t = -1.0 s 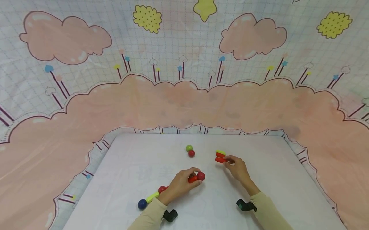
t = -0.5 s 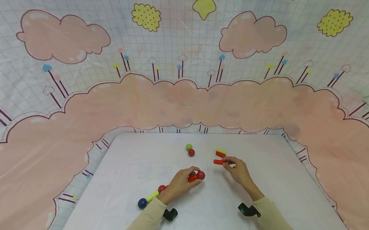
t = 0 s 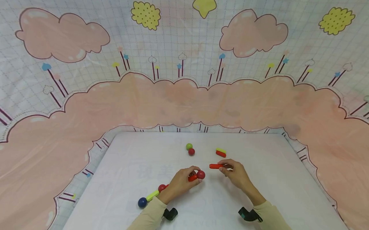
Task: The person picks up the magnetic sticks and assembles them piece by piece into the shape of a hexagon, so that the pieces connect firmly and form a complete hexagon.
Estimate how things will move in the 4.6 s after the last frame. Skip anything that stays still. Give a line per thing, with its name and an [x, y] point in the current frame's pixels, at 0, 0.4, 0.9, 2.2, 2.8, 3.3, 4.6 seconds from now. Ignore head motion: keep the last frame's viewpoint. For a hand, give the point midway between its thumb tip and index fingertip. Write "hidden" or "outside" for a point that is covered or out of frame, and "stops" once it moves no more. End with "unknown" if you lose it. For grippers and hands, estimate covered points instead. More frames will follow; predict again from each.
red magnetic stick: [216, 166] [213, 170] [211, 171] [201, 176] stops
right hand: [215, 167] [212, 169] [209, 171] [201, 173] [196, 155] [192, 152] [192, 150]

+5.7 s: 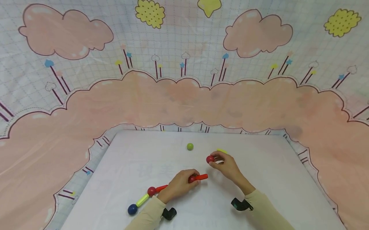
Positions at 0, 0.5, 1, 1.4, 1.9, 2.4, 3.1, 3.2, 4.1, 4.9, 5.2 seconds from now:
red magnetic ball: [210, 159] [215, 164] [216, 169] [213, 172] [209, 174] stops
left hand: [196, 180] [196, 179] [198, 178] [199, 177] stops
right hand: [205, 160] [211, 164] [211, 169] [208, 171] [207, 172] [219, 160] [222, 156] [222, 156] [222, 156] [221, 158] [220, 160]

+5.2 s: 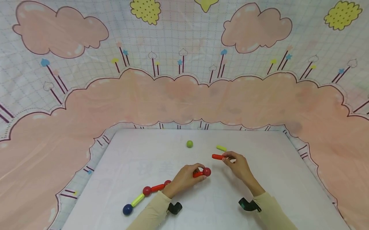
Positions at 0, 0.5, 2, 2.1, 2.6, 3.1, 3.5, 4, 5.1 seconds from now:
magnetic ball-and-stick chain: [159, 187] [159, 187] [155, 187] [152, 186] [175, 178] [177, 177] [178, 172] [178, 169] [177, 163]
red magnetic stick: [198, 174] [198, 174] [199, 169] [200, 169] [204, 166] [205, 165] [206, 163] stops
red magnetic ball: [207, 172] [207, 171] [208, 166] [209, 165] [213, 162] stops
left hand: [202, 174] [202, 173] [193, 169] [190, 169] [171, 172] [166, 182] [168, 177] [168, 174] [166, 174]
right hand: [219, 157] [219, 162] [213, 162] [214, 162] [218, 158] [219, 158] [220, 156] [220, 156] [219, 159]

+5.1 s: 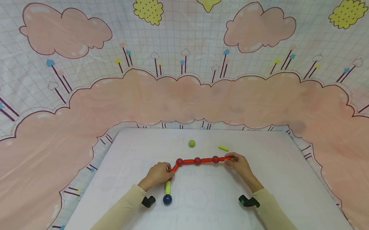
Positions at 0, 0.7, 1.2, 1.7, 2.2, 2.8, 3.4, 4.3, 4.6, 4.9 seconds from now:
magnetic ball-and-stick chain: [179, 163] [178, 162] [173, 169] [175, 172] [177, 179] [176, 181] [176, 180] [172, 179] stops
red magnetic stick: [206, 160] [205, 162] [201, 156] [196, 155] [191, 157] [191, 158] hidden hidden hidden hidden
red magnetic ball: [216, 160] [214, 162] [210, 157] [204, 155] [200, 157] [198, 158] [196, 157] [192, 156] stops
red magnetic stick: [225, 158] [224, 162] [219, 158] [213, 155] [209, 156] [207, 156] [204, 157] [201, 156] stops
left hand: [169, 174] [179, 163] [177, 160] [175, 163] [173, 170] [183, 156] [197, 158] stops
right hand: [221, 159] [221, 162] [216, 158] [211, 156] [206, 156] [205, 156] [203, 156] [197, 143] [192, 143] [188, 143]

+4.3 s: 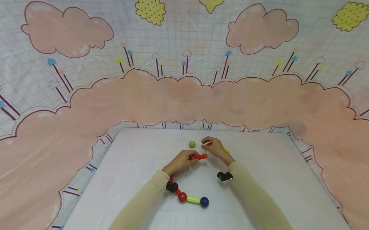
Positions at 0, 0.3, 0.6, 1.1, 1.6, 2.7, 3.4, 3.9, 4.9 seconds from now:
magnetic ball-and-stick chain: [172, 180] [171, 180] [171, 180] [171, 180] [171, 181] [171, 180] [171, 180] [171, 180] [172, 192]
green magnetic ball: [192, 144] [192, 144] [192, 144] [193, 146] [199, 143] [211, 150] [211, 155] [209, 156] [205, 158]
right hand: [198, 144] [192, 144] [189, 144] [190, 145] [195, 142] [207, 149] [206, 155] [204, 156] [222, 147]

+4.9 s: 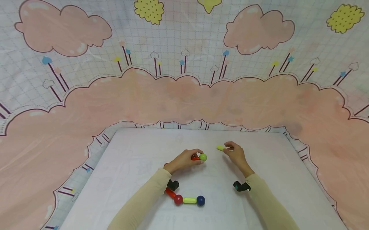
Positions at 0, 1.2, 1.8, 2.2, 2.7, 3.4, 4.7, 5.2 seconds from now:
magnetic ball-and-stick chain: [170, 192] [170, 193] [170, 193] [170, 193] [170, 193] [166, 187] [167, 176] [167, 176]
green magnetic ball: [203, 157] [202, 157] [202, 156] [202, 156] [202, 156] [203, 158] [203, 163] [203, 165]
yellow magnetic stick: [221, 148] [222, 149] [221, 153] [216, 157] [211, 159] [212, 160] [210, 170] [207, 173]
left hand: [199, 159] [199, 158] [199, 158] [199, 157] [198, 157] [193, 162] [194, 193] [195, 192]
right hand: [220, 147] [218, 150] [217, 154] [213, 158] [207, 160] [209, 161] [205, 168] [203, 172]

